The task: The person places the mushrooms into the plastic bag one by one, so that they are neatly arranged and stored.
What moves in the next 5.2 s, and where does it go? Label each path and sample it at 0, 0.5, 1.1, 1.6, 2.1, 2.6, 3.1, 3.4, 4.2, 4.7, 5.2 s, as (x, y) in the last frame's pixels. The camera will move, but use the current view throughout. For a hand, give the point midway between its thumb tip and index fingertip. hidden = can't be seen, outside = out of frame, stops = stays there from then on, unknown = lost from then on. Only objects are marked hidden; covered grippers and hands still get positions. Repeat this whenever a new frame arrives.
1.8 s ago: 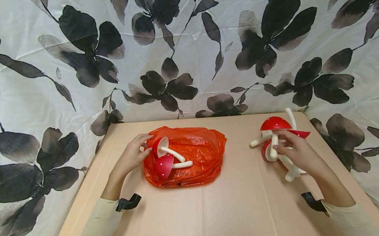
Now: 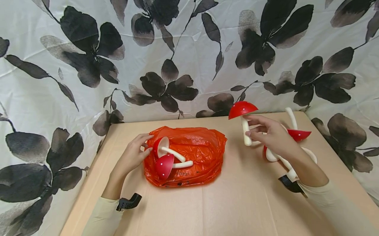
red-capped toy mushroom: (244, 116) (232, 116) (218, 117) (207, 120) (199, 124) (190, 128) (184, 134) (182, 137) (180, 138) (177, 143) (177, 143)
right hand: (245, 125) (232, 125) (219, 128) (208, 131) (199, 135) (191, 138) (184, 144) (180, 146) (175, 148) (170, 153) (170, 154)

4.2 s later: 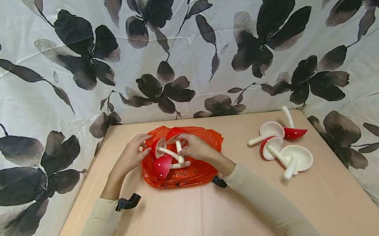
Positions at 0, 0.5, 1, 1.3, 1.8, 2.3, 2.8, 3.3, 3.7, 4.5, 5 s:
right hand: (173, 149) (167, 154) (167, 155) (169, 153) (170, 155) (173, 155) (173, 156) (184, 149) (198, 142) (225, 130) (242, 122)

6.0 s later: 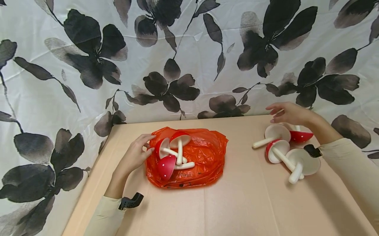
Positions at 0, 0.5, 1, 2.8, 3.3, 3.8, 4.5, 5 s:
red-capped toy mushroom: (300, 134) (300, 134) (300, 134) (294, 111) (296, 116) (298, 120) (293, 108) (277, 103)
right hand: (268, 115) (279, 108) (282, 105) (302, 109) unknown

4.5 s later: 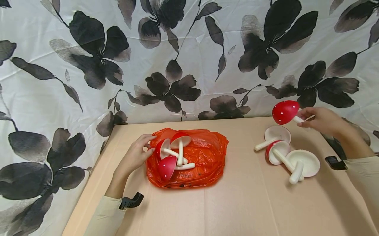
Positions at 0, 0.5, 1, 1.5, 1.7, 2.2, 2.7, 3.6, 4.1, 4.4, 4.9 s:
red-capped toy mushroom: (288, 113) (270, 108) (252, 109) (235, 111) (227, 112) (207, 122) (196, 128) (178, 138) (176, 143) stops
right hand: (299, 122) (279, 117) (260, 119) (243, 121) (236, 123) (217, 131) (206, 137) (188, 147) (185, 151) (186, 153) (183, 151)

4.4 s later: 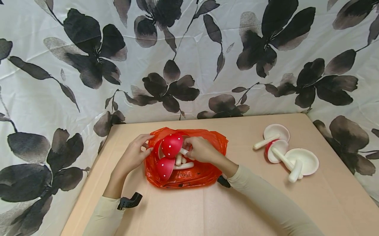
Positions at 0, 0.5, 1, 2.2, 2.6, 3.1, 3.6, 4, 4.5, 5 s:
red-capped toy mushroom: (278, 153) (278, 153) (278, 153) (278, 153) (278, 153) (278, 153) (278, 153) (278, 153) (278, 153) (273, 159)
right hand: (183, 153) (181, 151) (181, 148) (212, 137) (223, 138) (243, 139) (262, 141) (271, 143) (280, 155) (281, 160)

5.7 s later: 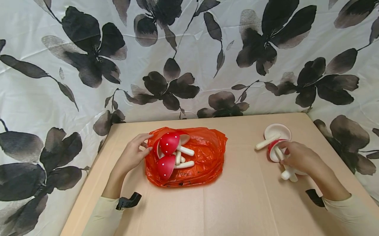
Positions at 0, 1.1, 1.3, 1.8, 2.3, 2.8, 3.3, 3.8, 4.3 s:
red-capped toy mushroom: (279, 153) (275, 149) (273, 147) (266, 140) (265, 134) (260, 130) (256, 125) (253, 125) (242, 122)
right hand: (281, 157) (278, 155) (276, 153) (273, 148) (272, 142) (268, 138) (265, 134) (259, 132) (246, 130)

